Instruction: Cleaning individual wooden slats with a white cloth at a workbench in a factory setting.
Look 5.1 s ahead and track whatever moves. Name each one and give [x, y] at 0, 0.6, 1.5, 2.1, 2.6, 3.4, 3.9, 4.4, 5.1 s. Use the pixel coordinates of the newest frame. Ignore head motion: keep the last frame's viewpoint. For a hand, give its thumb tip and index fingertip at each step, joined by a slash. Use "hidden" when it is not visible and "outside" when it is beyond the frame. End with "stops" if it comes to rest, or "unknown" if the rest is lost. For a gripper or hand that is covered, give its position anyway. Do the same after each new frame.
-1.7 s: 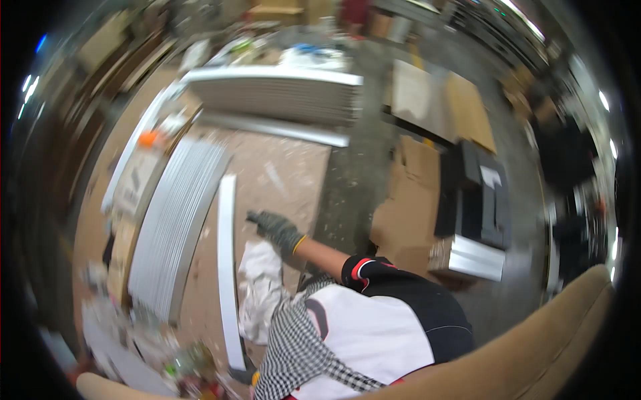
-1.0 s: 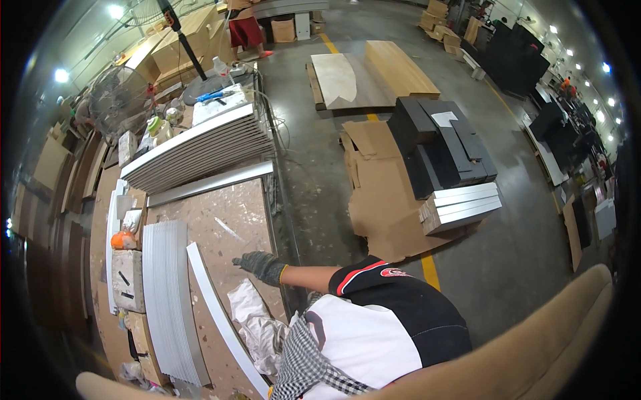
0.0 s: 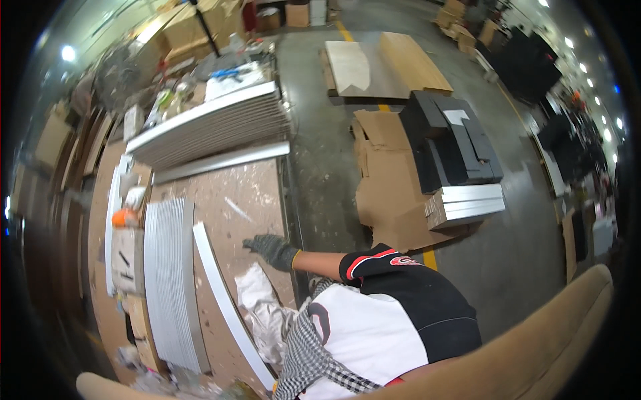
long white wooden slat: [225, 308] [231, 306] [236, 319] [236, 319] [234, 330] stops
small black scraper blade: [247, 243] [222, 263] [236, 318] [274, 377] hidden hidden [277, 369] stops
left hand: [236, 355]/[236, 355] [269, 385]/[268, 384] [273, 394]/[268, 384] [279, 370]/[267, 379] [272, 380]/[268, 378] [265, 363]/[258, 363] [271, 371]/[264, 369] [271, 372]/[263, 372] [268, 378]/[263, 369]
right hand: [263, 249]/[250, 243] [233, 261]/[219, 261] [248, 314]/[234, 316] [279, 369]/[269, 375] [279, 378]/[267, 380] [269, 365]/[260, 370] [277, 364]/[268, 364] [276, 372]/[266, 371] [279, 370]/[268, 370]

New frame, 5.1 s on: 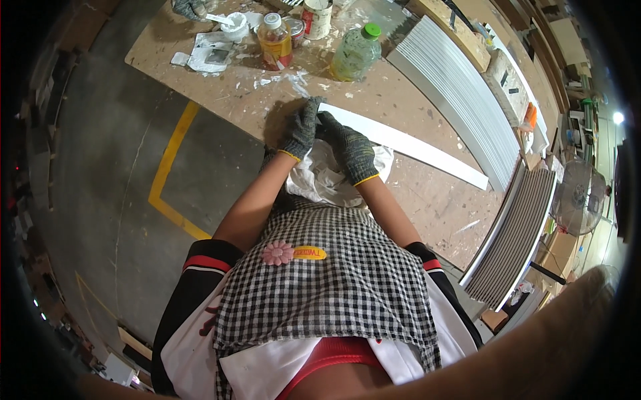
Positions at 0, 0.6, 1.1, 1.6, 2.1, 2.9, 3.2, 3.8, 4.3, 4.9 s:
small black scraper blade: [320, 124] [321, 128] [314, 126] [322, 126] [430, 161] [441, 168] [449, 170] [454, 174] [448, 169] [436, 161]
left hand: [311, 104]/[320, 102] [309, 107]/[316, 101] [301, 104]/[308, 99] [310, 106]/[314, 99] [306, 103]/[312, 98] [301, 99]/[308, 95] [300, 100]/[306, 96] [297, 103]/[302, 98] [301, 110]/[301, 99] [303, 121]/[300, 97]
right hand: [324, 137]/[327, 118] [325, 134]/[331, 110] [325, 138]/[320, 122] [335, 141]/[333, 118] [424, 167]/[429, 158] [439, 179]/[444, 167] [448, 177]/[452, 169] [452, 180]/[456, 173] [445, 179]/[450, 170] [435, 175]/[437, 162]

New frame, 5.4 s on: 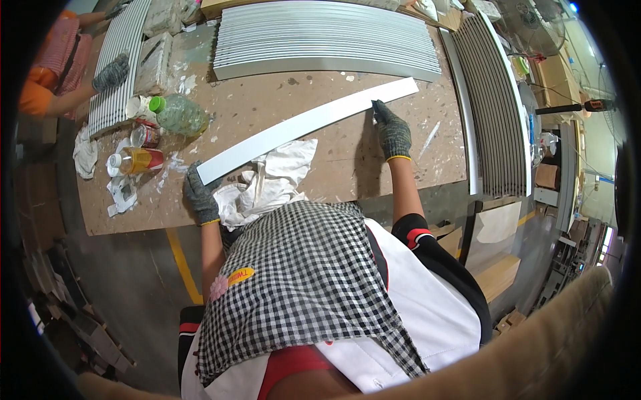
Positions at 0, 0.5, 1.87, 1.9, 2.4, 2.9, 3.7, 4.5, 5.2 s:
small black scraper blade: [375, 105] [369, 103] [412, 96] [412, 94] [406, 92] [372, 100] [357, 115] [347, 108] [346, 110]
left hand: [204, 172]/[197, 163] [201, 173]/[194, 163] [210, 185]/[193, 168] [210, 185]/[194, 168] [194, 176]/[193, 167] [193, 174]/[195, 167] [203, 176]/[195, 168] stops
right hand: [380, 113]/[377, 103] [377, 112]/[373, 100] [413, 103]/[414, 95] [415, 101]/[415, 94] [408, 98]/[408, 91] [379, 115]/[375, 103] [368, 131]/[361, 116] [357, 123]/[351, 108] [359, 124]/[352, 109]

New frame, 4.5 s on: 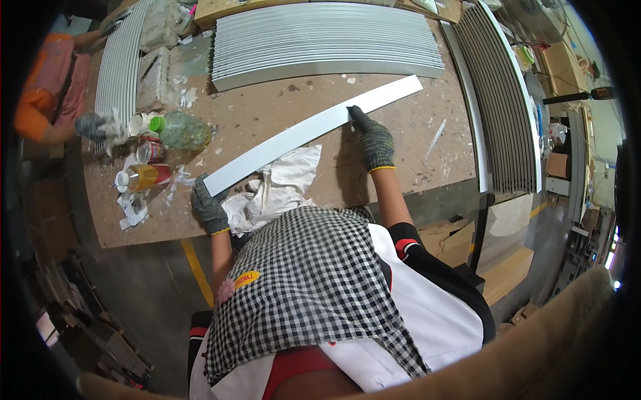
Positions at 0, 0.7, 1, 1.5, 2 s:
small black scraper blade: [351, 111] [349, 112] [359, 108] [370, 105] [381, 103]
right hand: [361, 125]/[354, 110] [364, 126]/[356, 111] [368, 122]/[363, 107] [373, 114]/[372, 102] [385, 114]/[381, 102]

